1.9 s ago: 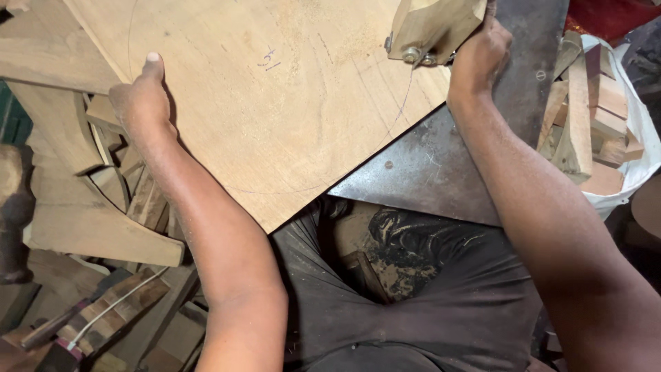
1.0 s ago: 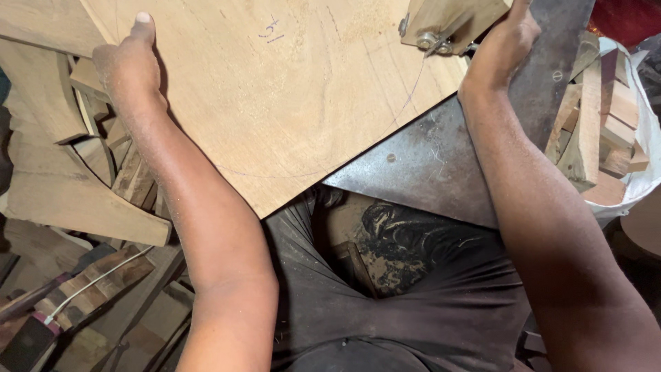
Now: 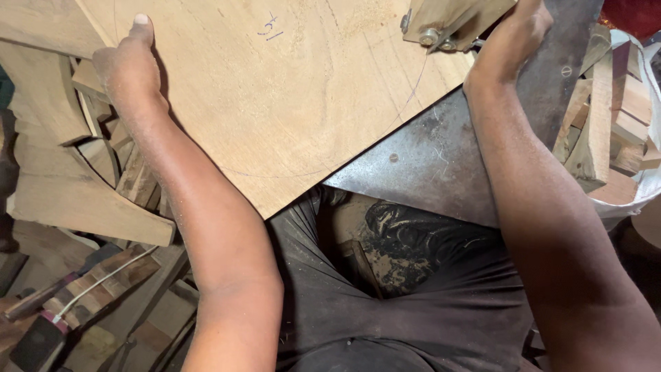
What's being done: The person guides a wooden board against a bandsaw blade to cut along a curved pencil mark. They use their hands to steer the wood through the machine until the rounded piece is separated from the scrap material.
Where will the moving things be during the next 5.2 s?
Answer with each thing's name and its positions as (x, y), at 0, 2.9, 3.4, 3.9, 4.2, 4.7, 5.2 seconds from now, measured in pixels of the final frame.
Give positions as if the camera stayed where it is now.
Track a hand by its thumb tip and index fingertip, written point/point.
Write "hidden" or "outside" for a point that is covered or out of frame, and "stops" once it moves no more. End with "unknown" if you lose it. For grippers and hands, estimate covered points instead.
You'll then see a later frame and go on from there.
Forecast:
wooden board with curved pencil mark: (266, 43) (255, 27) stops
left hand: (139, 18)/(116, 43) (139, 2)/(103, 51) (137, 7)/(112, 47) (140, 12)/(111, 56) (139, 11)/(117, 43) (142, 23)/(122, 61) (140, 27)/(120, 66)

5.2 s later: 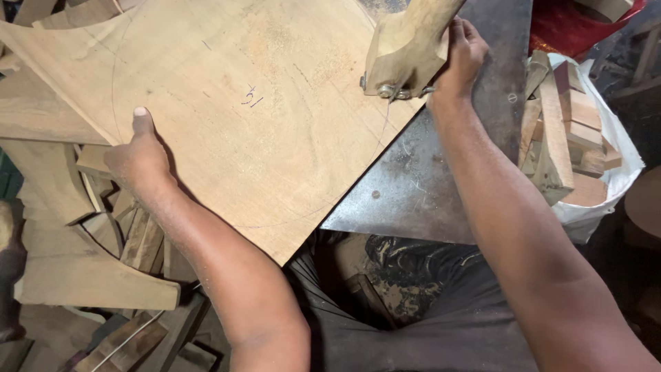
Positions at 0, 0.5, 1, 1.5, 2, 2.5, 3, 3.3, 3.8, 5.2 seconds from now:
left hand: (142, 117)/(125, 151) (145, 112)/(131, 146) (147, 113)/(134, 145) (94, 123)/(126, 103) (127, 140)/(145, 98) (127, 142)/(145, 102) (128, 143)/(142, 102) stops
right hand: (456, 11)/(445, 12) (459, 4)/(442, 4) (379, 142)/(379, 139) (280, 180)/(287, 122) (280, 170)/(298, 114) (279, 167)/(303, 109) (279, 169)/(301, 106) stops

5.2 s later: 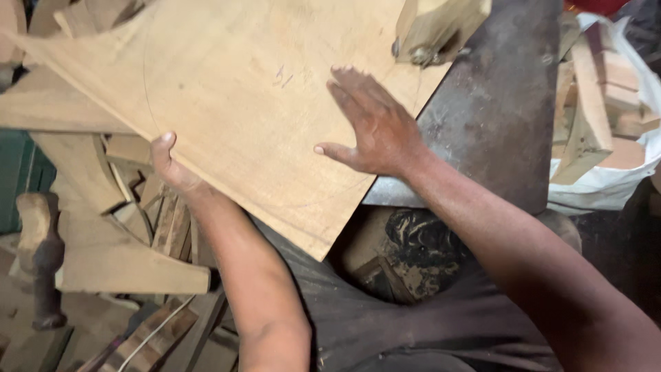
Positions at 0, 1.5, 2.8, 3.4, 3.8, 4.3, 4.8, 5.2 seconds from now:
left hand: (168, 137)/(174, 94) (165, 139)/(167, 95) (163, 144)/(166, 103) (170, 144)/(171, 102) (177, 146)/(176, 109) stops
right hand: (320, 151)/(334, 84) (320, 147)/(329, 77) (320, 139)/(324, 72) (320, 138)/(323, 76) (321, 139)/(325, 80) (323, 139)/(324, 82) (321, 141)/(319, 86) (322, 133)/(319, 84)

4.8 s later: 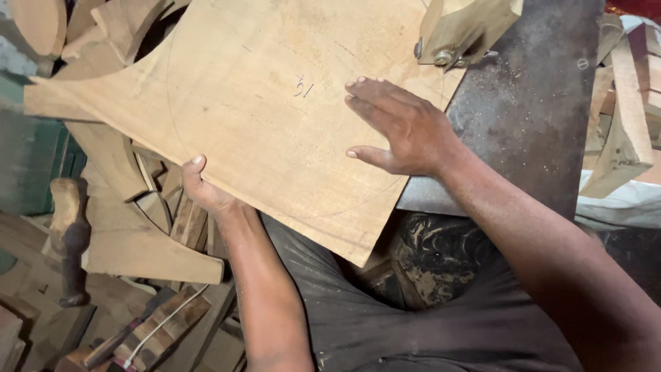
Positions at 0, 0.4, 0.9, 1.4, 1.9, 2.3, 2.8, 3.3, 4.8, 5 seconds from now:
right hand: (349, 155)/(350, 97) (351, 146)/(350, 94) (348, 146)/(358, 97) (349, 146)/(360, 99) (349, 149)/(359, 101) (349, 148)/(358, 104) (349, 148)/(359, 105) (349, 147)/(358, 105) (351, 150)/(358, 109) (349, 152)/(356, 111)

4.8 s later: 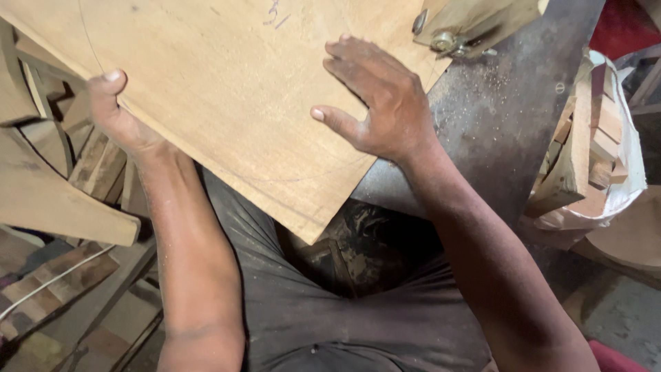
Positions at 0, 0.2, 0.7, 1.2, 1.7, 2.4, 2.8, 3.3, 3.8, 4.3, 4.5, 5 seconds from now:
wooden board with curved pencil mark: (268, 28) (267, 25) (265, 23) (261, 20) stops
left hand: (113, 78)/(122, 21) (115, 77)/(125, 23) (116, 78)/(123, 25) (114, 83)/(122, 26) (115, 83)/(121, 28) (122, 84)/(128, 31) (129, 81)/(131, 30) (131, 82)/(136, 35) (96, 62)/(115, 22) (129, 66)/(129, 33) (129, 67)/(130, 34) (126, 69)/(122, 31)
right hand: (315, 110)/(332, 62) (312, 111)/(329, 64) (312, 110)/(327, 59) (309, 107)/(323, 58) (310, 105)/(323, 55) (310, 96)/(322, 57) (319, 93)/(324, 61) (253, 196)/(300, 105) (271, 202)/(282, 115) (276, 205)/(277, 118) (271, 212)/(274, 119) (279, 211)/(276, 119)

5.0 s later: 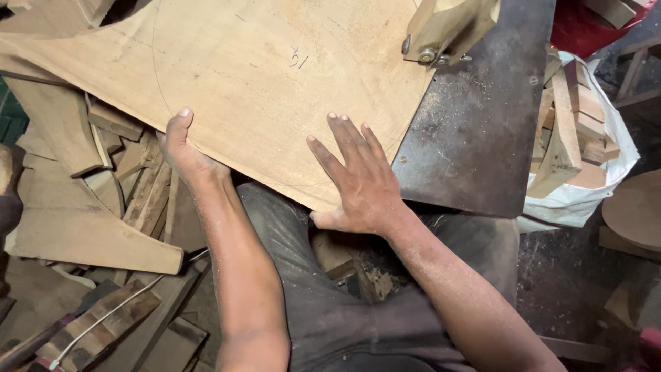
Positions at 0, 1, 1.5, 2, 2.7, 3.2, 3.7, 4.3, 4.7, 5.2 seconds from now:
right hand: (316, 219)/(309, 136) (321, 215)/(312, 133) (316, 189)/(322, 117) (330, 151)/(335, 95) (329, 152)/(335, 97) stops

